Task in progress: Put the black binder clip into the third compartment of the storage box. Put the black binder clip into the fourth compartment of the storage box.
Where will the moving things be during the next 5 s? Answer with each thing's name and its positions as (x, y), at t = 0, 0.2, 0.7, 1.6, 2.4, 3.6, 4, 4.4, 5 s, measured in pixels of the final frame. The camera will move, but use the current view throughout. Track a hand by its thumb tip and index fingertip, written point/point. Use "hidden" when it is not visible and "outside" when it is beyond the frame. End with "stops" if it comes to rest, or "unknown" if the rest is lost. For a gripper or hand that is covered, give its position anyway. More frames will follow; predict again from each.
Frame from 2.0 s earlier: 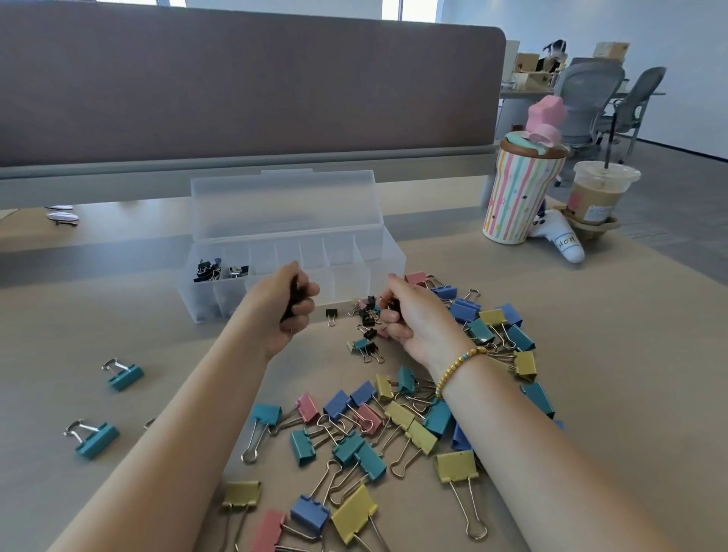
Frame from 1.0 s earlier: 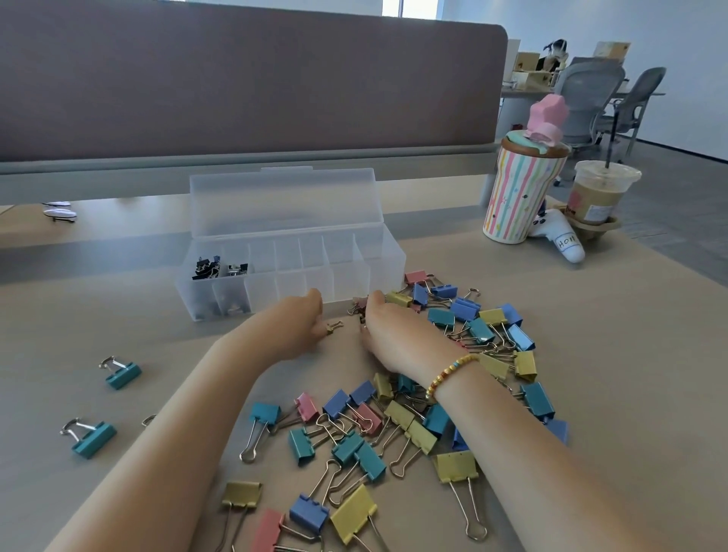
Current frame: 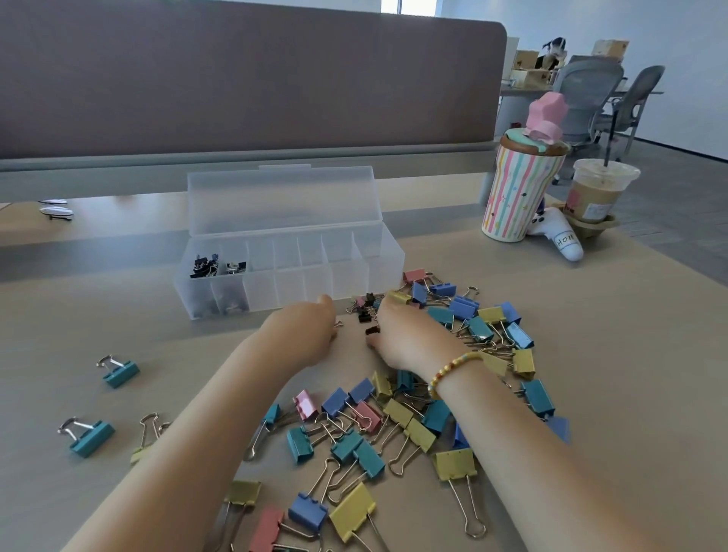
bunch of small black binder clips: (296, 292) (296, 291) (295, 287) (160, 223) (217, 225) (203, 268) stops
bunch of small mostly black binder clips: hidden hidden hidden (240, 227) (234, 265) stops
left hand: (324, 326)/(319, 308) (327, 322)/(320, 316) (308, 274)/(309, 272) (158, 200)/(151, 204) (204, 204)/(216, 207) (203, 241)/(234, 243) (181, 244)/(221, 258) (202, 253)/(216, 264) (342, 283)/(362, 277)
right hand: (375, 331)/(382, 304) (380, 326)/(377, 308) (357, 325)/(350, 318) (245, 216)/(230, 216) (277, 212)/(262, 206) (261, 247)/(233, 252) (264, 246)/(231, 261) (258, 246)/(221, 261) (407, 270)/(373, 281)

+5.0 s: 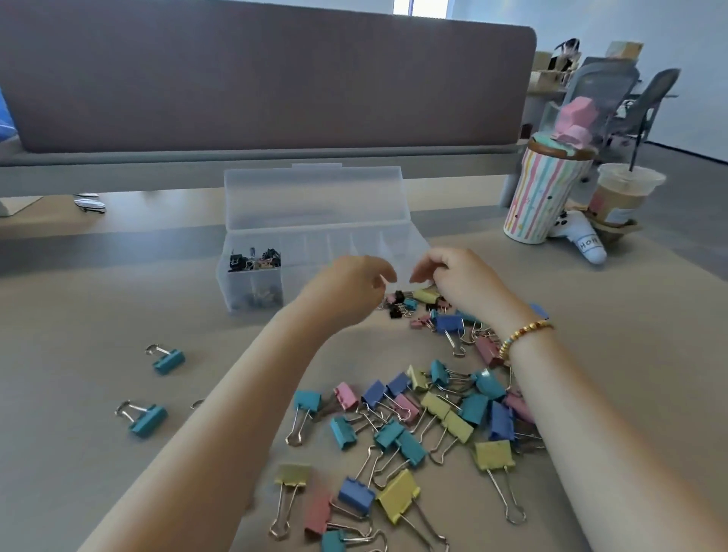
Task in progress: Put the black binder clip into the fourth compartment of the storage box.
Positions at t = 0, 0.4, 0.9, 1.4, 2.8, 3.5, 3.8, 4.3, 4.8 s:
bunch of small mixed-color binder clips: hidden hidden hidden hidden (391, 325) (381, 324) (378, 321) (368, 324) (368, 317)
bunch of small mixed-color binder clips: hidden hidden hidden hidden (414, 325) (406, 322) (399, 318) (389, 322) (390, 318)
left hand: (378, 280)/(395, 275) (406, 325)/(433, 306) (405, 320)/(447, 299) (393, 309)/(427, 294) (373, 304)/(402, 292) (391, 351)/(387, 285) (389, 342)/(394, 288) (376, 342)/(379, 294) (374, 319)/(359, 305)
right hand: (441, 269)/(408, 279) (438, 330)/(435, 311) (489, 301)/(447, 293) (485, 302)/(447, 304) (455, 310)/(421, 301) (396, 348)/(396, 288) (387, 343)/(382, 291) (383, 347)/(380, 294) (377, 324)/(386, 301)

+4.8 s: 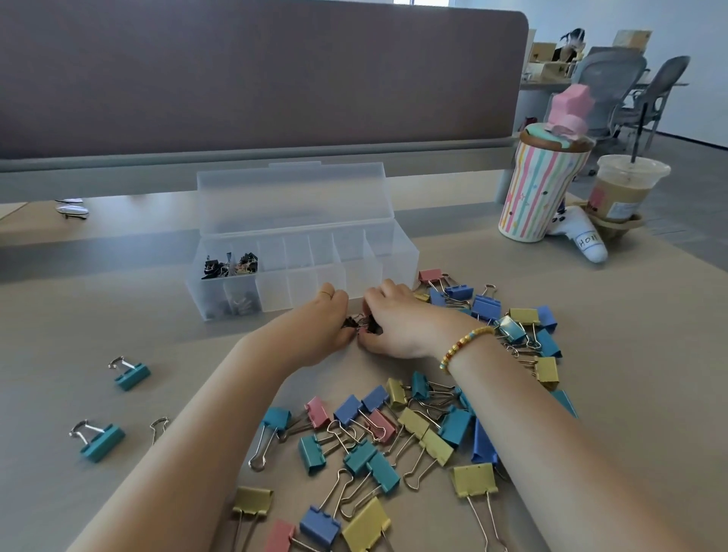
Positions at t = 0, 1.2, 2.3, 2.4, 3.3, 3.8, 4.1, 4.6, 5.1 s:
bunch of small mixed-color binder clips: (349, 323) (311, 268) (309, 263) (288, 265) hidden hidden hidden hidden (337, 306)
bunch of small mixed-color binder clips: (372, 324) (397, 258) (389, 266) (388, 266) hidden hidden hidden (401, 278) (445, 296)
left hand: (354, 326)/(340, 311) (307, 261)/(318, 253) (308, 273)/(312, 276) (294, 267)/(305, 265) (337, 327)/(318, 321) (315, 325)/(308, 311) (325, 318)/(313, 325) (328, 317)/(315, 313) (339, 303)/(340, 317)
right hand: (357, 332)/(368, 306) (400, 255)/(392, 253) (347, 274)/(349, 295) (381, 261)/(383, 263) (351, 311)/(351, 300) (345, 310)/(352, 305) (357, 293)/(367, 314) (384, 259)/(394, 272) (429, 289)/(418, 272)

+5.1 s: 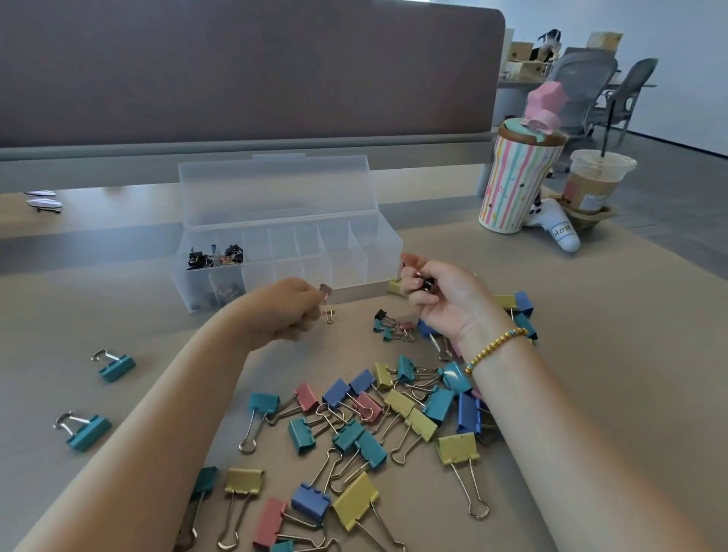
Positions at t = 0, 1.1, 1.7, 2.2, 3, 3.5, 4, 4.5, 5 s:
bunch of small mixed-color binder clips: (323, 295) hidden (350, 284) hidden hidden hidden (322, 270) hidden hidden
left hand: (325, 292)/(327, 305) (339, 299)/(311, 300) (347, 283)/(350, 291) (371, 287)/(368, 311) (346, 300)/(365, 291) (356, 320)/(350, 307) (325, 269)/(319, 278) (342, 266)/(346, 288) (346, 317)/(346, 307)
right hand: (412, 277)/(402, 260) (412, 319)/(414, 322) (395, 279)/(408, 292) (413, 261)/(411, 269) (386, 308)/(379, 289) (373, 305)/(381, 295) (381, 289)/(378, 282) (353, 326)/(361, 319) (365, 328)/(371, 317)

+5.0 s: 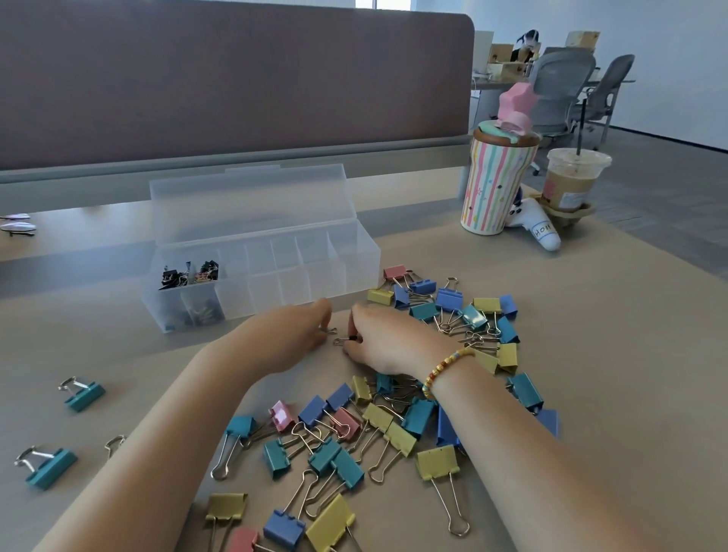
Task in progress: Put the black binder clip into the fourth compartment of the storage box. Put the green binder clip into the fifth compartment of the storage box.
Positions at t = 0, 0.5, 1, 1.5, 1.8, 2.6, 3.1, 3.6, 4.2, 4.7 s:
bunch of small mixed-color binder clips: hidden hidden (114, 254) (125, 234) (134, 229) (162, 277) stops
bunch of small mixed-color binder clips: hidden hidden (229, 252) (203, 240) (197, 273) stops
teal binder clip: (84, 396) (84, 396) (84, 396) (84, 396) (84, 396) (84, 396) (84, 396) (84, 396) (84, 396) (101, 391)
teal binder clip: (50, 469) (50, 469) (50, 469) (50, 469) (50, 469) (50, 469) (50, 469) (50, 469) (60, 463) (102, 423)
left hand: (325, 330)/(325, 319) (301, 313)/(292, 314) (136, 226)/(133, 242) (137, 228)/(129, 226) (139, 226)/(141, 222) (177, 245)/(192, 244) (168, 252)/(179, 255) (146, 255)/(163, 245) (58, 475)/(46, 442) (82, 393)/(94, 369)
right hand: (344, 340)/(351, 328) (328, 310)/(337, 322) (224, 245)/(199, 236) (212, 220)/(188, 228) (218, 214)/(192, 229) (221, 239)/(193, 240) (228, 256)/(195, 271) (206, 257)/(180, 248) (127, 393)/(130, 385) (90, 435)/(103, 392)

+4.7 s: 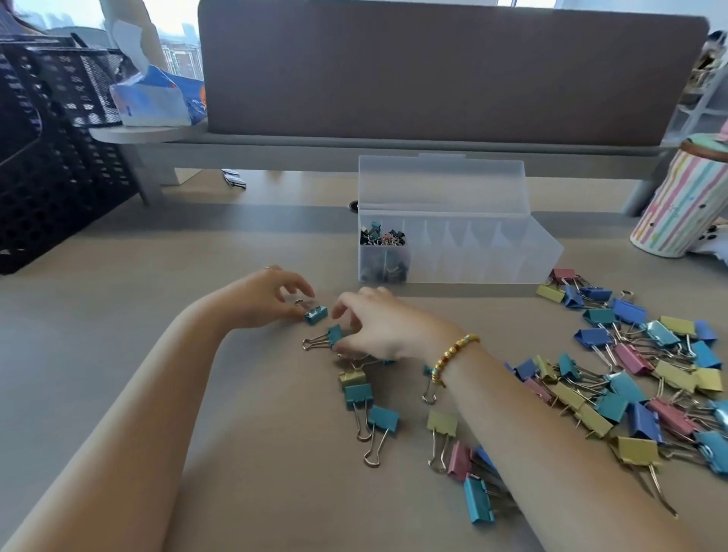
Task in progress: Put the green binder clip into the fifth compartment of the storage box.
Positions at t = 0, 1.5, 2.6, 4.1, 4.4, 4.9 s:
teal binder clip: (316, 314) (401, 204) (424, 230) hidden hidden hidden
teal binder clip: (334, 336) (415, 249) (413, 244) stops
teal binder clip: hidden hidden hidden (389, 348) (412, 311) (452, 208)
yellow binder clip: (353, 378) hidden hidden (361, 370) (380, 349) (402, 226)
left hand: (310, 312)/(315, 296) (388, 200)/(386, 204) (383, 220)/(402, 229) (353, 368)/(369, 355) (366, 346)/(359, 344) (383, 222)/(382, 228)
right hand: (329, 342)/(330, 314) (422, 227)/(413, 229) (419, 231)/(422, 229) (381, 360)/(376, 335) (401, 317)/(402, 301) (456, 211)/(453, 196)

